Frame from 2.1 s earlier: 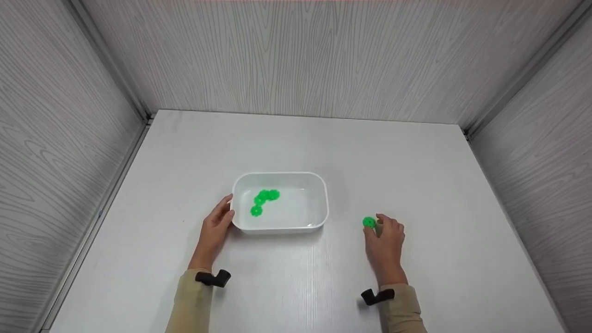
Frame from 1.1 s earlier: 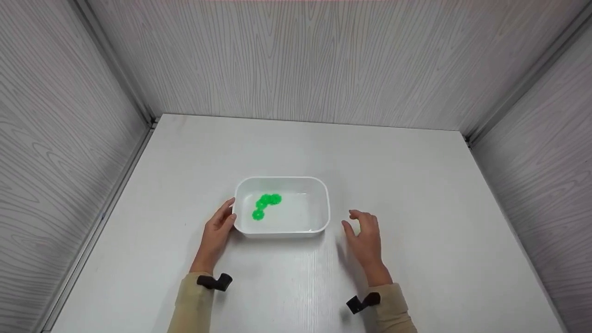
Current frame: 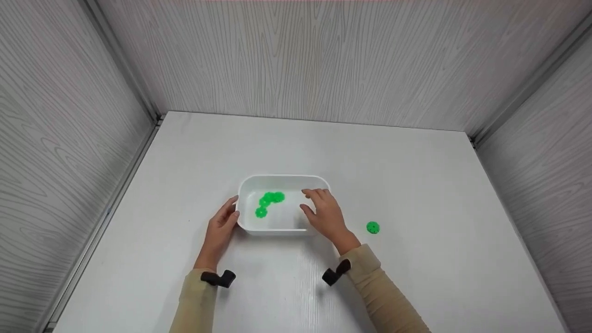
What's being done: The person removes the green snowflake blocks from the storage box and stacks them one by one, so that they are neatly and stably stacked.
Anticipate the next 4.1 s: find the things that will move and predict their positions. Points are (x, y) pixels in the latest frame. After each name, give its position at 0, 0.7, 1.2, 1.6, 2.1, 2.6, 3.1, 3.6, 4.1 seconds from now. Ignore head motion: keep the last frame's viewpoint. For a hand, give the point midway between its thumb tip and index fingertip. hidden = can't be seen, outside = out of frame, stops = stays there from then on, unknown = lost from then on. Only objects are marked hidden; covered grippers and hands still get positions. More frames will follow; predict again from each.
green snowflake block: (278, 197) (278, 197) (278, 197) (277, 197) (277, 197) (278, 196) (278, 195) (284, 194) (293, 194)
right hand: (299, 194) (276, 191) (273, 191) (273, 192) (273, 193) (274, 191) (274, 192) (280, 191) (288, 191)

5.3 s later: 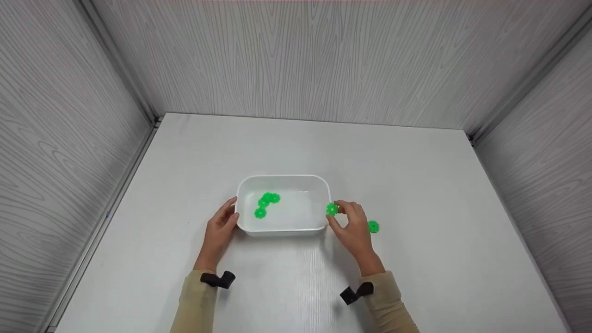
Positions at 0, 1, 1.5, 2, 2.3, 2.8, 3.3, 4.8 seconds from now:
green snowflake block: (332, 209) (370, 223) stops
right hand: (327, 205) (365, 219) (370, 220) (368, 221) (370, 221) (373, 218) (358, 217) (295, 196)

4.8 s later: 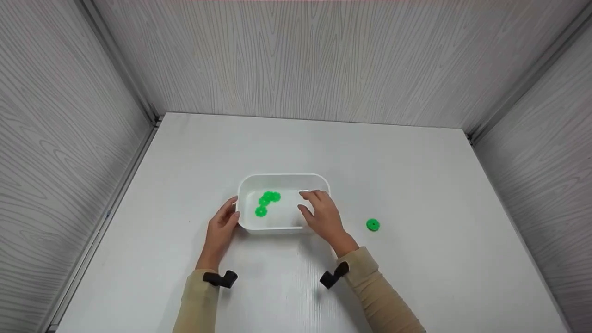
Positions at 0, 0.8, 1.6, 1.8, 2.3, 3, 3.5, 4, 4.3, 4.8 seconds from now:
green snowflake block: (261, 211) (261, 211) (261, 212) (261, 211) (263, 212) (267, 208) (278, 206) (292, 202) (304, 203) (324, 207)
right hand: (296, 195) (264, 201) (256, 209) (256, 209) (258, 209) (264, 204) (274, 202) (289, 199) (301, 200) (320, 204)

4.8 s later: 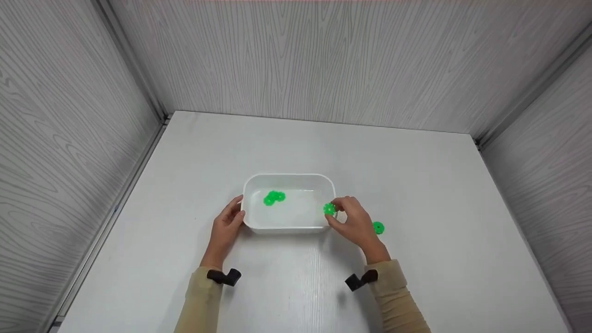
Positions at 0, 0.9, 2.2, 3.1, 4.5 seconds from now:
green snowflake block: (329, 209) (371, 222) (378, 225) stops
right hand: (325, 206) (367, 220) (375, 221) (376, 219) (328, 201)

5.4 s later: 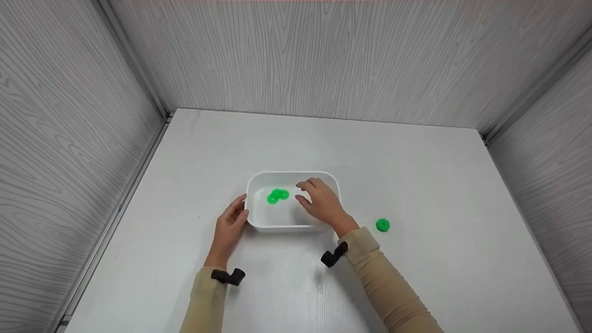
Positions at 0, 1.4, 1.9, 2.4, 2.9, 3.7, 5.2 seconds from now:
green snowflake block: (277, 193) (274, 193) (274, 194) (274, 195) (275, 198) (285, 198) (334, 203)
right hand: (293, 187) (273, 191) (272, 191) (269, 194) (271, 196) (283, 195) (331, 201)

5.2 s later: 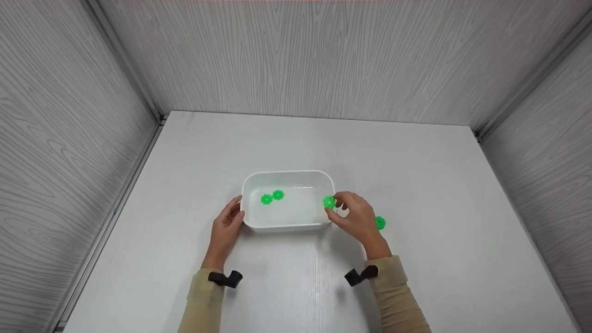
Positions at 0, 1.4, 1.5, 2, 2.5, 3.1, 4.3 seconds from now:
green snowflake block: (329, 202) (382, 218) stops
right hand: (326, 200) (377, 216) (378, 217) (376, 218) (376, 217) (372, 212) (321, 195)

